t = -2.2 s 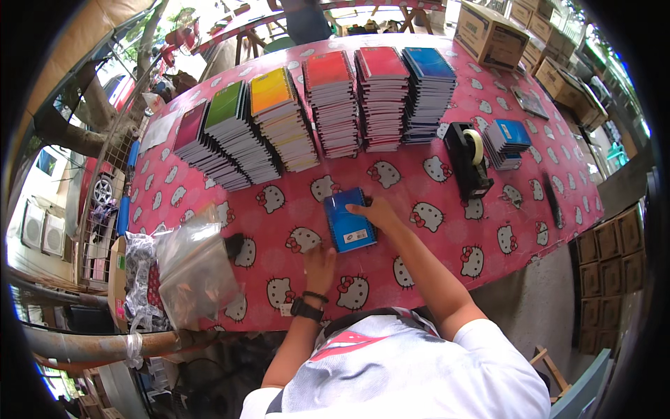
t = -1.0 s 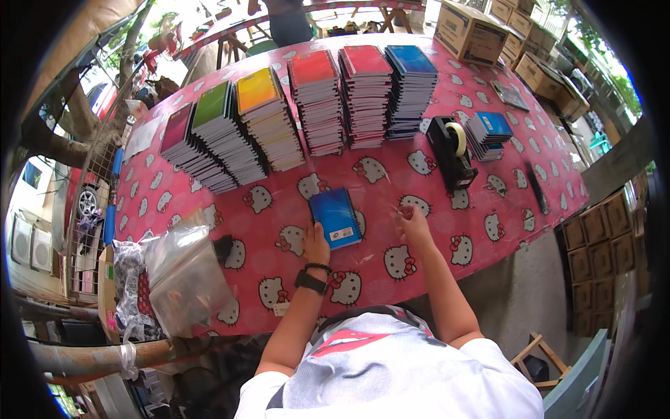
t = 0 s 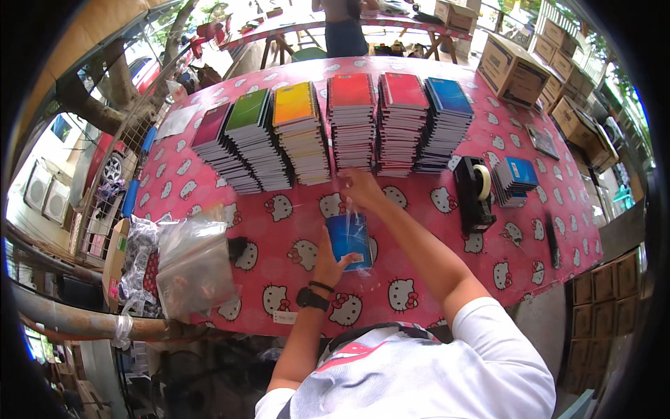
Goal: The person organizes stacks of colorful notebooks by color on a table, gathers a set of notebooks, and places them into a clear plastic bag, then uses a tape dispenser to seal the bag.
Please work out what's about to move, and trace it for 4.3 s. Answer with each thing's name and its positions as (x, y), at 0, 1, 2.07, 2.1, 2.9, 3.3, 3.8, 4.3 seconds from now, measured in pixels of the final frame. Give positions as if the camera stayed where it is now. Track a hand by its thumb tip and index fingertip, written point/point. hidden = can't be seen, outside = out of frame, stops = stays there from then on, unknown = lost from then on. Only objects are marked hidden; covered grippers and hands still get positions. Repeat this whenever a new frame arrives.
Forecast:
small set of spiral notebooks with blue cover: (349, 241) (362, 243) (362, 244) (363, 244) (366, 236) (364, 240) (358, 243) (364, 247)
clear plastic bag: (351, 225) (362, 245) (364, 239) (365, 239) (365, 237) (364, 241) stops
left hand: (356, 255)/(324, 228) (356, 243)/(346, 230) (343, 243)/(342, 235) (345, 245)/(342, 237) (334, 253)/(321, 244) (342, 255)/(340, 246) (326, 241)/(325, 242) (339, 225)/(339, 214)
right hand: (341, 186)/(343, 170) (368, 281)/(382, 248) (374, 250)/(386, 225) (374, 251)/(385, 226) (370, 243)/(375, 213) (358, 233)/(356, 215) (361, 229)/(360, 215) (364, 237)/(366, 221)

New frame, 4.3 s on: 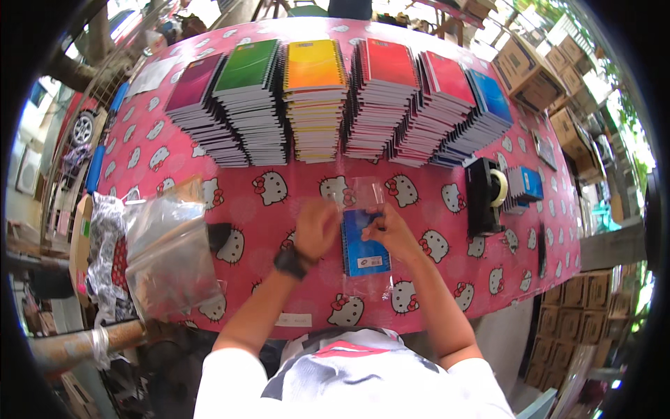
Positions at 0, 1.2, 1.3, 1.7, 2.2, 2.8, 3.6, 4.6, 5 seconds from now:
small set of spiral notebooks with blue cover: (365, 242) (363, 238) (360, 238) (359, 236) (358, 235) (362, 235) (389, 256) stops
clear plastic bag: (366, 241) (363, 241) (361, 241) (360, 239) (359, 239) (364, 235) (389, 256) (392, 249) (390, 255)
left hand: (340, 217)/(341, 204) (366, 248)/(365, 212) (363, 249)/(361, 213) (363, 247)/(361, 209) (363, 246)/(360, 208) (340, 253)/(338, 229) (387, 278)/(378, 229) (360, 281)/(363, 253) (354, 285)/(389, 266)
right hand: (367, 232)/(369, 213) (373, 278)/(395, 228) (452, 226)/(465, 212) (504, 208)/(514, 200) (414, 231)/(420, 220) (391, 252)/(401, 226) (387, 277)/(423, 228) (423, 280)/(409, 269) (421, 287)/(397, 279)

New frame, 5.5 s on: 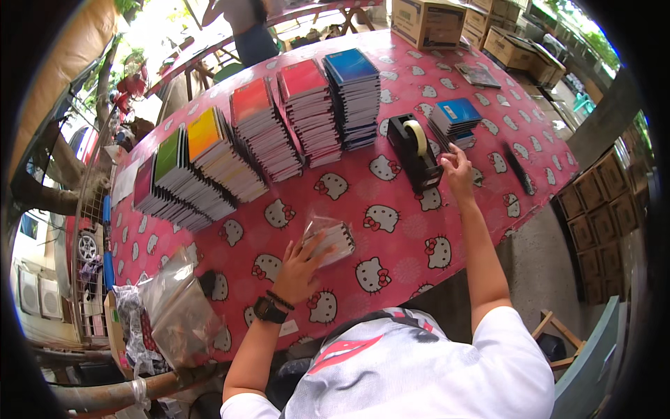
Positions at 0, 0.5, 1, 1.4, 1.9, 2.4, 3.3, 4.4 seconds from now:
left hand: (313, 276)/(333, 248) (314, 275)/(334, 247) (315, 282)/(333, 247) (322, 269)/(315, 241) (332, 266)/(314, 231) (322, 252)/(309, 236) (349, 265)/(330, 241) (350, 271)/(327, 237)
right hand: (441, 162)/(444, 148) (430, 188)/(432, 181) (329, 241)/(331, 217) (352, 256)/(335, 228) (331, 247)/(318, 211) (333, 255)/(326, 226) (434, 166)/(441, 155) (315, 235)/(299, 214)

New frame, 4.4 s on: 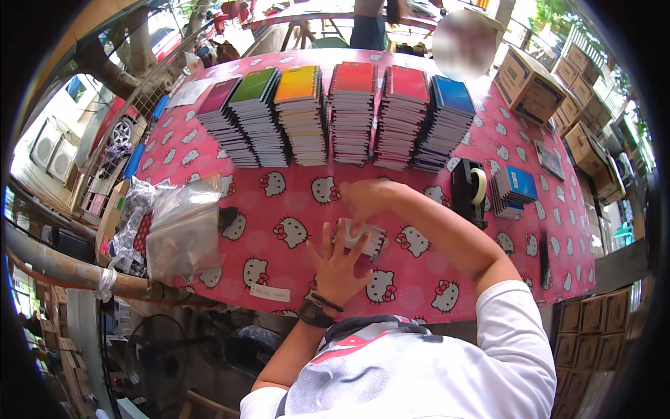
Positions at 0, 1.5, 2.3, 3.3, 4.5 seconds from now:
small set of spiral notebooks with blue cover: (359, 242) (403, 245) (401, 249) (395, 249) (387, 247)
clear plastic bag: (359, 242) (406, 233) (403, 244) (393, 239) (387, 242)
left hand: (367, 273)/(365, 233) (400, 251)/(398, 239) (388, 237)/(422, 203) (382, 253)/(382, 253) (360, 276)/(388, 255)
right hand: (354, 225)/(348, 199) (416, 221)/(422, 202) (438, 241)/(448, 217) (401, 251)/(403, 229) (426, 240)/(443, 198)

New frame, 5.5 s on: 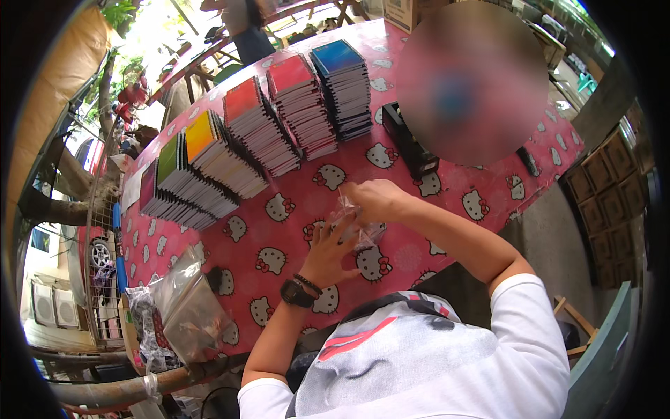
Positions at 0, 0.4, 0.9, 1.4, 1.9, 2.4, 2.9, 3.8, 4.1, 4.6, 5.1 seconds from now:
left hand: (355, 271)/(361, 235) (367, 256)/(354, 222) (343, 217)/(334, 204) (354, 241)/(350, 214) (355, 237)/(353, 230) (357, 240)/(354, 227) (351, 227)/(344, 215) (381, 250)/(362, 221) (380, 253)/(360, 223) (382, 256)/(365, 220) (378, 256)/(366, 211)
right hand: (357, 226)/(356, 196) (368, 210)/(363, 180) (363, 221)/(350, 184) (366, 219)/(354, 197) (368, 243)/(368, 220) (358, 237)/(361, 203) (362, 229)/(360, 202) (424, 145)/(428, 138) (429, 164)/(435, 157) (355, 218)/(335, 200) (353, 218)/(337, 204)

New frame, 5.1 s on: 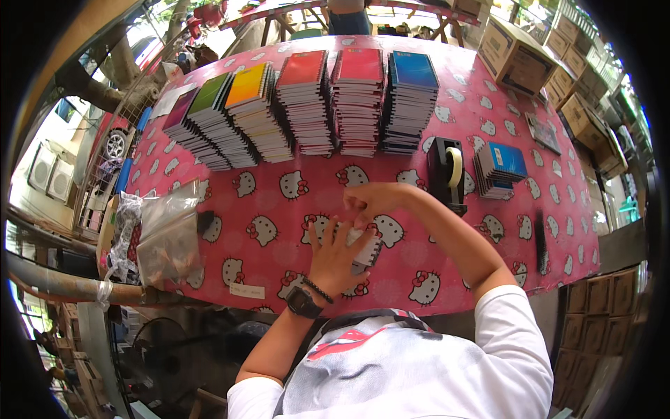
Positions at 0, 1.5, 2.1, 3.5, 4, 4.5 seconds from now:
small set of spiral notebooks with blue cover: (355, 245) (499, 218) (542, 179) (525, 187) stops
clear plastic bag: (355, 245) (499, 218) (542, 179) (525, 187) stops
left hand: (362, 275)/(371, 230) (370, 253)/(363, 231) (352, 254)/(344, 234) (314, 317)/(317, 319) (291, 320)/(294, 324) (293, 328)/(302, 324)
right hand: (357, 229)/(349, 209) (477, 239)/(502, 222) (525, 193)/(542, 184) (383, 336)/(388, 332) (373, 353)/(370, 349) (353, 387)/(356, 370)

